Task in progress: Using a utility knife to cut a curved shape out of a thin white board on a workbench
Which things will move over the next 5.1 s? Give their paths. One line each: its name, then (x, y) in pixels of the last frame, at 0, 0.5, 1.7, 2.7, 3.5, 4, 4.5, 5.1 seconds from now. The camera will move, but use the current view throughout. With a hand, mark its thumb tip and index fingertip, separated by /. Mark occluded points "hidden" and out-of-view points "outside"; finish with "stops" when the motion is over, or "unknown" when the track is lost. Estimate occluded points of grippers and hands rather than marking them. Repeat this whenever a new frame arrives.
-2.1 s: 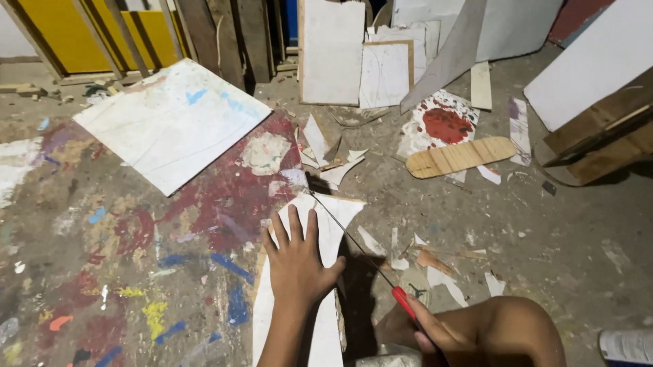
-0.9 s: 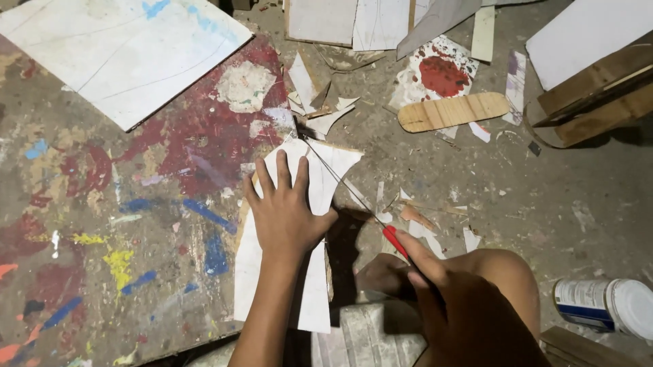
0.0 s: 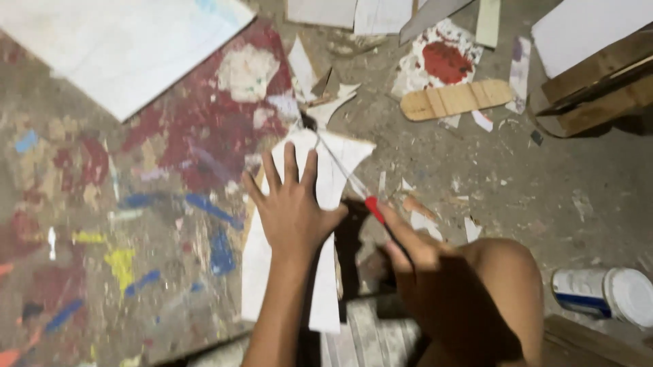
red and black handled saw knife: (371, 204) (379, 212) (369, 189) (439, 234) (405, 250) (415, 242) (422, 233) (405, 217)
curved thin white board: (301, 226) (303, 223) (309, 221) (308, 223) (323, 222) (323, 233) stops
left hand: (350, 202)/(314, 148) (347, 202)/(314, 148) (354, 200)/(318, 145) (354, 199)/(304, 148) (352, 191)/(298, 145) (367, 197)/(303, 147) stops
right hand: (389, 245)/(373, 203) (400, 257)/(382, 213) (387, 228)/(375, 185) (463, 282)/(446, 250) (430, 286)/(420, 252) (447, 281)/(433, 248) (458, 273)/(437, 239) (435, 266)/(413, 222)

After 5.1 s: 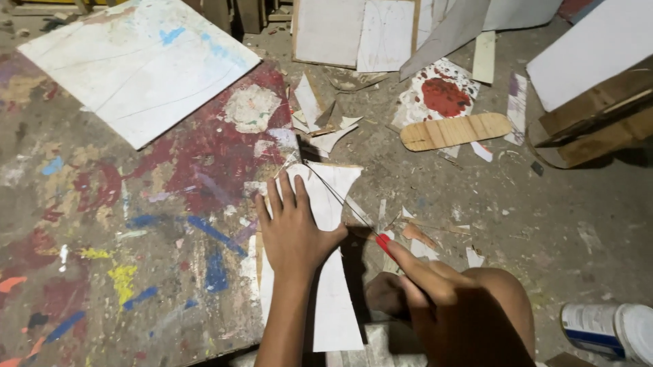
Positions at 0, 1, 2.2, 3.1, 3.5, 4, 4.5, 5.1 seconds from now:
red and black handled saw knife: (382, 240) (366, 229) (364, 219) (343, 204) (347, 193) (364, 209) (345, 203) (330, 197)
curved thin white board: (310, 255) (311, 254) (314, 252) (311, 247) (321, 238) (319, 241) (319, 250) (321, 253)
left hand: (351, 225)/(295, 173) (353, 218)/(295, 174) (354, 221)/(300, 175) (353, 212)/(300, 175) (349, 208)/(303, 170) (349, 213)/(300, 172) (350, 217)/(302, 182) (337, 217)/(308, 184)
right hand: (410, 287)/(389, 244) (390, 265)/(366, 225) (382, 251)/(362, 216) (365, 236)/(348, 207) (370, 221)/(349, 196) (387, 241)/(361, 203) (356, 226)/(348, 204) (345, 230)/(333, 200)

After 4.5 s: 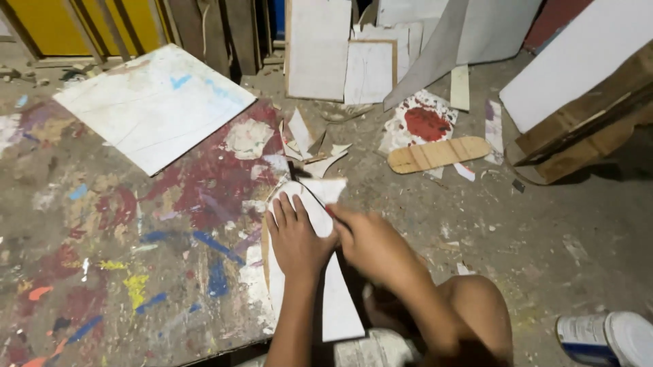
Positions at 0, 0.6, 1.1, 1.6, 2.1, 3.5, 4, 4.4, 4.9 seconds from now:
red and black handled saw knife: (328, 209) (316, 206) (312, 228) (319, 223) (320, 235) (307, 229) (343, 229) (346, 223) (272, 214)
left hand: (337, 227)/(294, 198) (326, 228)/(300, 200) (338, 234)/(299, 201) (326, 245)/(300, 211) (291, 246)/(283, 215) (267, 244)/(243, 213) (288, 235)/(264, 211) (293, 233)/(266, 209) (287, 240)/(265, 217)
right hand: (337, 227)/(330, 211) (328, 232)/(319, 209) (316, 276)/(307, 230) (320, 247)/(326, 214) (318, 260)/(332, 244) (300, 267)/(308, 246) (357, 261)/(367, 268) (362, 258)/(365, 251) (235, 264)/(243, 208)

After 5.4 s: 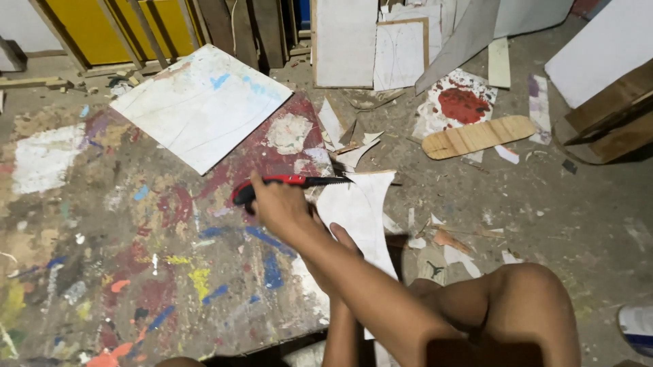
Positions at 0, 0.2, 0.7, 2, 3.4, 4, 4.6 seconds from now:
red and black handled saw knife: (296, 180) (314, 170) (271, 133) (447, 205) (439, 279) (439, 273) (431, 264)
left hand: (329, 240)/(308, 221) (342, 237)/(326, 221) (347, 226)/(324, 206) (366, 225)/(333, 200) (360, 224)/(344, 194) (390, 239)/(346, 194) (390, 238)/(345, 195)
right hand: (255, 206)/(255, 176) (258, 162)/(264, 158) (279, 136)/(280, 137) (460, 182)/(466, 178) (467, 313)/(454, 286) (466, 309)/(454, 274) (466, 298)/(439, 262)

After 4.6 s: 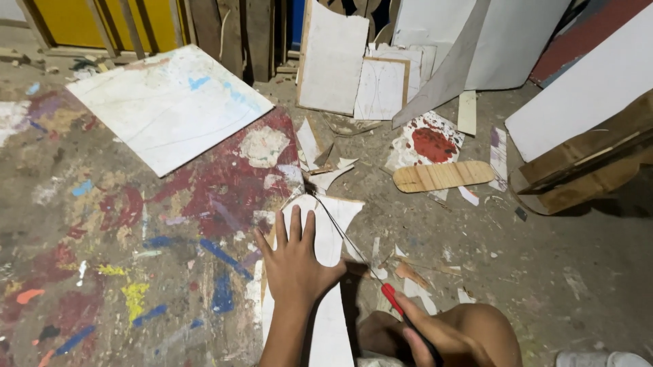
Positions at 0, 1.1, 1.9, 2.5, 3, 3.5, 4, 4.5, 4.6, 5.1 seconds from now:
red and black handled saw knife: (388, 291) (385, 266) (363, 251) (355, 241) (370, 257) (366, 248) (329, 220) (385, 262) (383, 259) (324, 211)
right hand: (419, 329)/(396, 289) (416, 310)/(394, 267) (371, 272)/(355, 236) (371, 267)/(363, 241) (382, 275)/(369, 246) (385, 279)/(373, 247) (338, 240)/(333, 219) (409, 292)/(393, 260) (407, 286)/(391, 254) (331, 222)/(326, 208)

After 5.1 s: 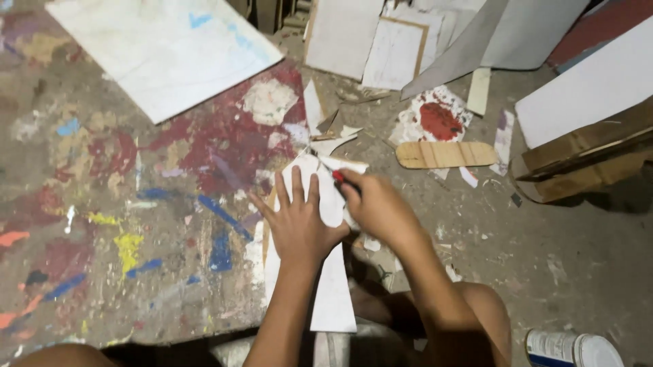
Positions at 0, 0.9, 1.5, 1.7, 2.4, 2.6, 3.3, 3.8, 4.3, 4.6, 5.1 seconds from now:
red and black handled saw knife: (337, 176) (335, 172) (335, 170) (405, 207) (424, 225) (414, 220) (340, 170) (341, 179) (374, 196) (394, 214) (380, 219)
curved thin white board: (311, 241) (316, 240) (315, 245) (318, 246) (318, 240) (319, 240) (324, 238) (322, 243) (324, 241) (328, 243) (317, 241)
right hand: (344, 188)/(338, 173) (340, 186)/(335, 170) (342, 187)/(336, 170) (428, 242)/(415, 206) (454, 257)/(432, 226) (436, 247)/(411, 217) (342, 186)/(337, 171) (346, 188)/(342, 176) (393, 223)/(379, 197) (415, 245)/(399, 209) (401, 248)/(381, 208)

